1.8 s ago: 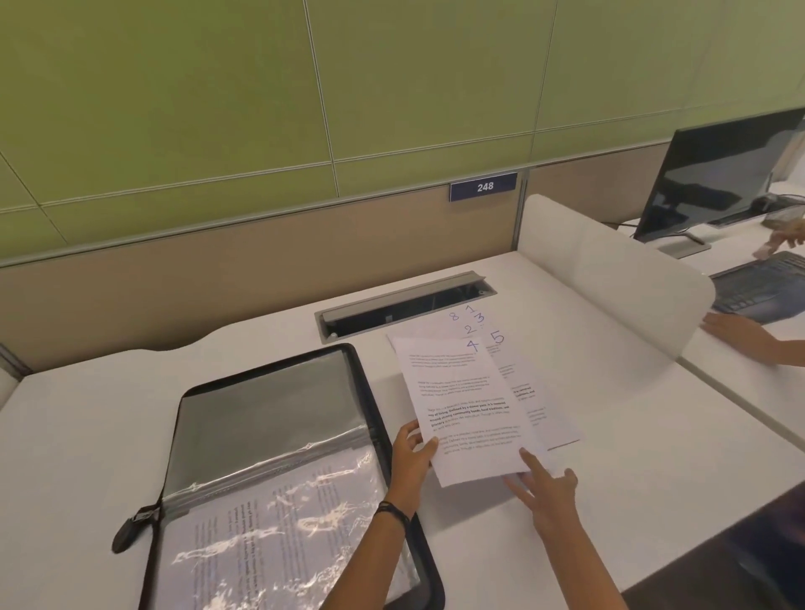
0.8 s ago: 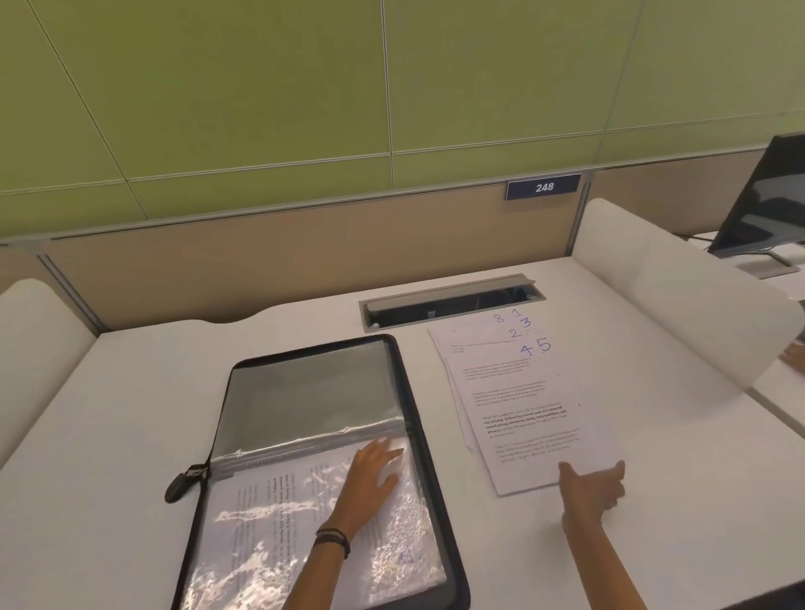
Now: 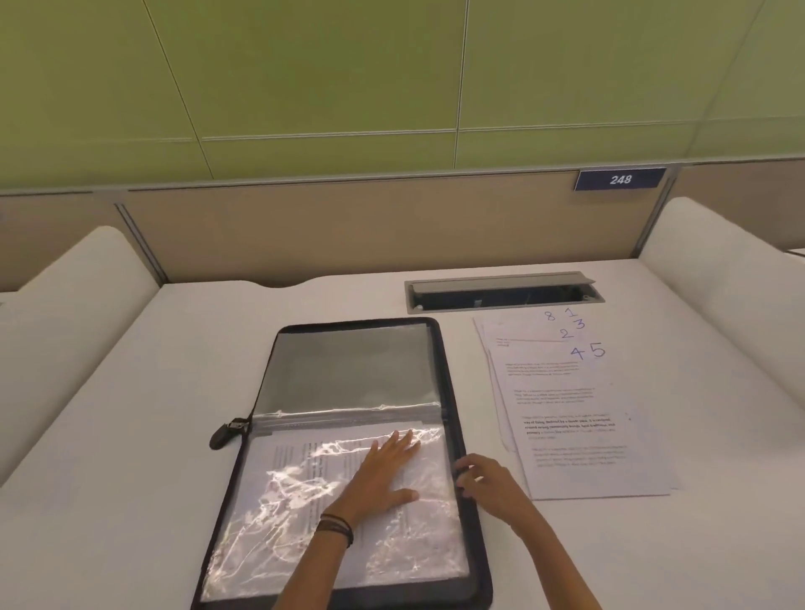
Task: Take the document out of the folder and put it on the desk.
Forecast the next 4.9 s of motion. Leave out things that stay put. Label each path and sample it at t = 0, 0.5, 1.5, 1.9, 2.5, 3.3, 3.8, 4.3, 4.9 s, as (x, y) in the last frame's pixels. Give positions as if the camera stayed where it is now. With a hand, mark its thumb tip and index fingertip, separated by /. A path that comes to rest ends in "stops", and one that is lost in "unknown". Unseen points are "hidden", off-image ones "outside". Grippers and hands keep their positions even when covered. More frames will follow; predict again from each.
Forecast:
printed sheet numbered 7: hidden hidden (336, 496) (336, 496) (336, 496) (336, 496) (336, 496) (337, 498) (356, 499)
left hand: (427, 491)/(420, 437) (426, 476)/(420, 438) (403, 429)/(408, 407) (413, 452)/(410, 424) (418, 460)/(407, 423) (402, 448)/(401, 421) (396, 441)/(402, 420) (398, 446)/(403, 422) (405, 440)/(415, 420)
right hand: (461, 474)/(453, 469) (444, 472)/(436, 477) (421, 375)/(425, 354) (424, 389)/(437, 367) (444, 432)/(441, 424) (448, 455)/(440, 446) (434, 466)/(429, 459) (417, 458)/(430, 454) (454, 448)/(459, 454)

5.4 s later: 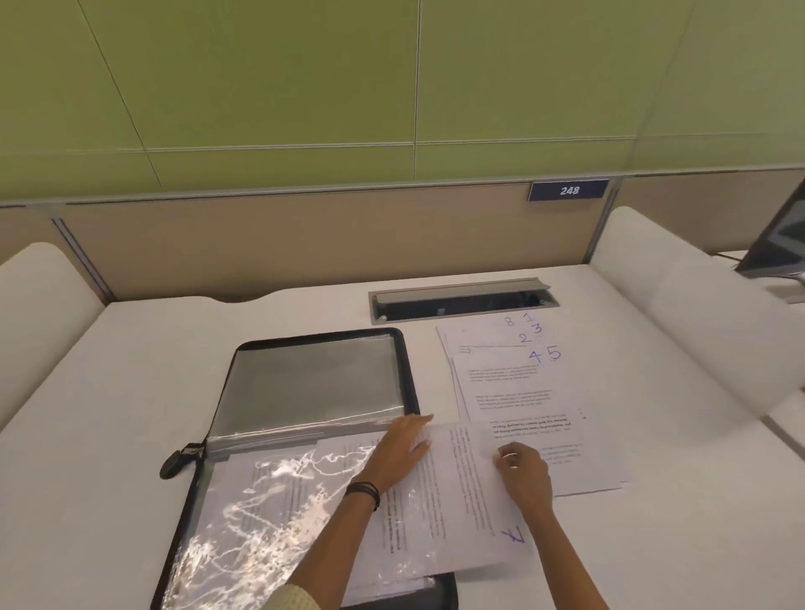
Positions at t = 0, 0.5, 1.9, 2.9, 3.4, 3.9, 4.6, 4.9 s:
printed sheet numbered 7: (421, 501) (506, 497) (568, 450) (580, 454) stops
left hand: (429, 438)/(431, 411) (475, 437)/(476, 418) (534, 478)/(529, 450) (368, 448)/(378, 427) (350, 464)/(354, 440) (329, 396)/(339, 378) (340, 437)/(347, 417) (350, 447)/(349, 425)
right hand: (501, 457)/(500, 457) (594, 468)/(587, 462) (583, 508)/(581, 487) (428, 493)/(418, 487) (405, 481)/(394, 498) (410, 404)/(391, 412) (404, 374)/(409, 361) (406, 400)/(411, 383)

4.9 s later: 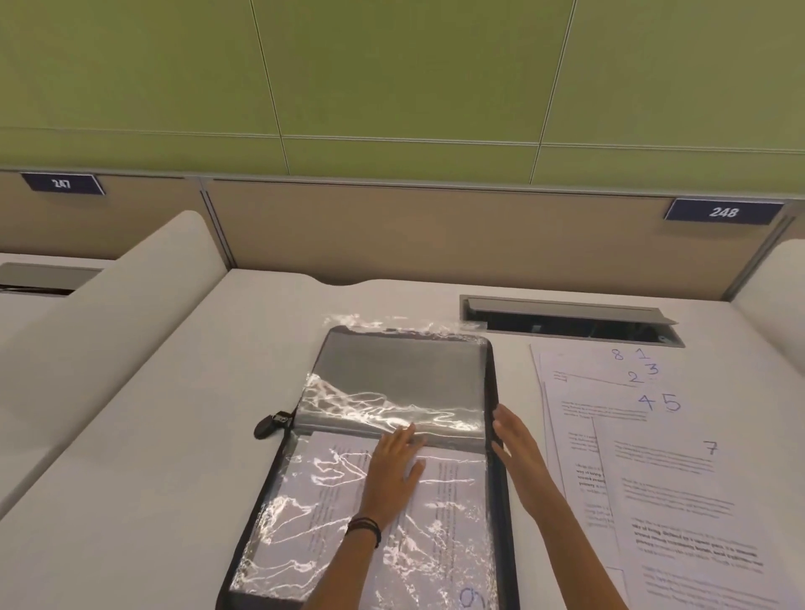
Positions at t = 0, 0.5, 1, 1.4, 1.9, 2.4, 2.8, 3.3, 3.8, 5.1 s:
printed sheet numbered 6: (377, 518) (377, 518) (377, 518) (377, 518) (378, 516) (379, 517) (377, 516) (378, 517) (385, 526) (596, 574)
left hand: (425, 455)/(425, 431) (444, 476)/(426, 430) (444, 471)/(426, 432) (431, 465)/(423, 431) (427, 461)/(423, 429) (428, 462)/(422, 429) (428, 463)/(423, 430) (427, 462)/(423, 430) (439, 471)/(427, 429) (560, 471)/(560, 463)
right hand: (499, 426)/(499, 404) (479, 479)/(479, 452) (494, 504)/(485, 488) (484, 504)/(481, 496) (489, 488)/(485, 485) (490, 491)/(491, 508) (489, 507)/(487, 521) (484, 507)/(486, 526) (507, 506)/(506, 524) (739, 580)/(723, 583)

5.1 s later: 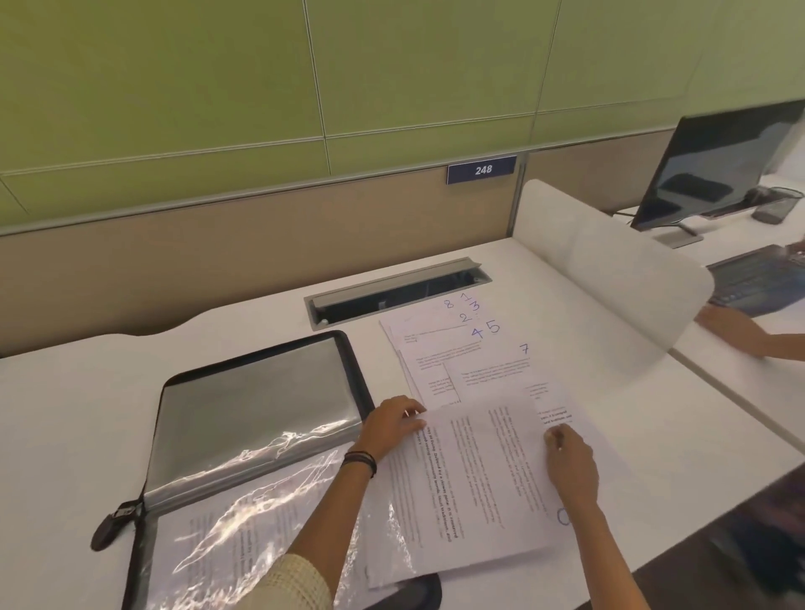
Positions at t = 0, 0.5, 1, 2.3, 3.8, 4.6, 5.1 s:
printed sheet numbered 6: (468, 484) (478, 407) (496, 421) (469, 429) stops
left hand: (426, 418)/(425, 411) (419, 386)/(420, 384) (455, 438)/(450, 405) (318, 520)/(303, 465) (304, 467)/(318, 434) (315, 433)/(314, 399) (321, 461)/(328, 443)
right hand: (555, 433)/(548, 441) (569, 419)/(569, 399) (515, 447)/(510, 435) (373, 482)/(369, 475) (353, 447)/(346, 432) (341, 419)/(334, 418) (331, 386)/(342, 370)

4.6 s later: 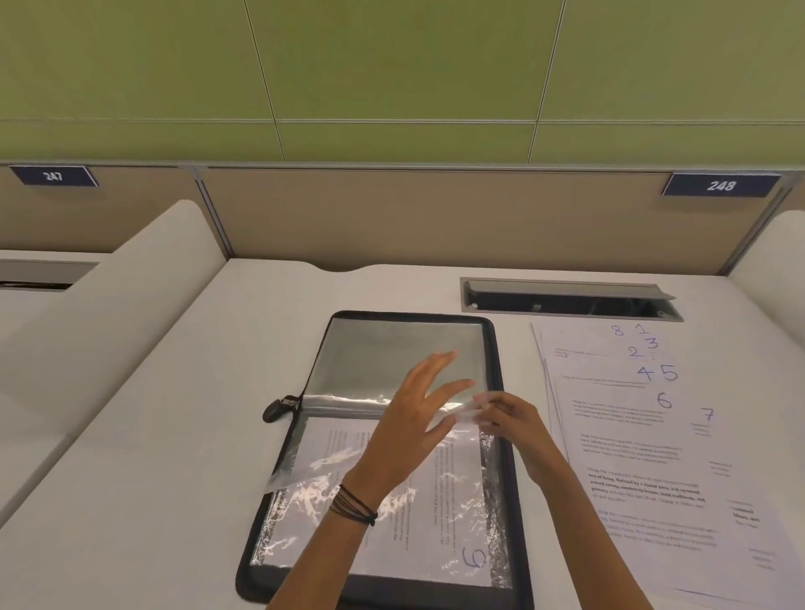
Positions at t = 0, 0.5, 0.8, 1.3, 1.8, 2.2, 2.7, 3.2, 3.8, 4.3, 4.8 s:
printed sheet numbered 9: (384, 497) (384, 497) (384, 497) (384, 497) (384, 497) (381, 497) (412, 498) (512, 511) (639, 542) (685, 488) (689, 543)
left hand: (463, 409)/(472, 377) (452, 435)/(462, 422) (452, 461)/(447, 431) (446, 461)/(442, 429) (438, 455)/(440, 429) (444, 462)/(439, 430) (443, 453)/(447, 429) (514, 453)/(520, 427) (604, 438)/(603, 441) (607, 465)/(610, 451) (619, 527)/(615, 503)
right hand: (480, 406)/(473, 402) (484, 371)/(490, 359) (493, 409)/(488, 393) (496, 471)/(491, 467) (482, 473)/(486, 476) (469, 479)/(479, 490) (501, 475)/(515, 489) (605, 508)/(602, 509) (800, 577)/(795, 557) (776, 558)/(773, 526) (676, 574)/(652, 546)

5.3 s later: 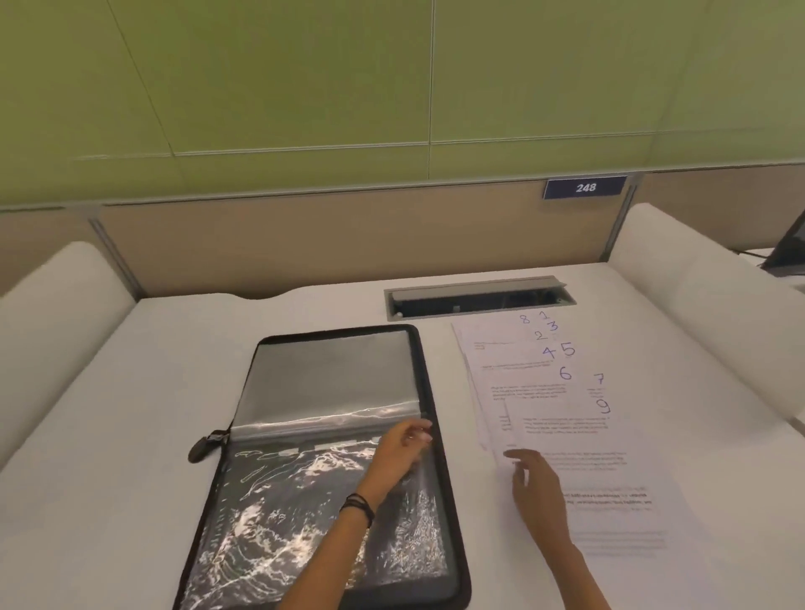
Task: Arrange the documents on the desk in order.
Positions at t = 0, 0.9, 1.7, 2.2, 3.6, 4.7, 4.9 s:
black zip folder with clear sleeves: (327, 440) (324, 444) (323, 444) (327, 446) (335, 458) (343, 456) (342, 458)
printed sheet numbered 6: (528, 387) (528, 387) (528, 387) (528, 387) (528, 387) (547, 387) (546, 385)
printed sheet numbered 9: (594, 497) (594, 497) (594, 497) (594, 497) (594, 497) (612, 494) (613, 489)
left hand: (425, 435)/(433, 426) (299, 452)/(289, 401) (309, 465)/(304, 424) (328, 473)/(317, 433) (378, 482)/(363, 427) (406, 441)/(367, 418) (407, 445)/(366, 418)
right hand: (518, 470)/(507, 457) (426, 489)/(423, 453) (434, 487)/(432, 435) (447, 446)/(433, 407) (491, 421)/(491, 414) (532, 454)/(550, 433) (534, 453)/(550, 432)

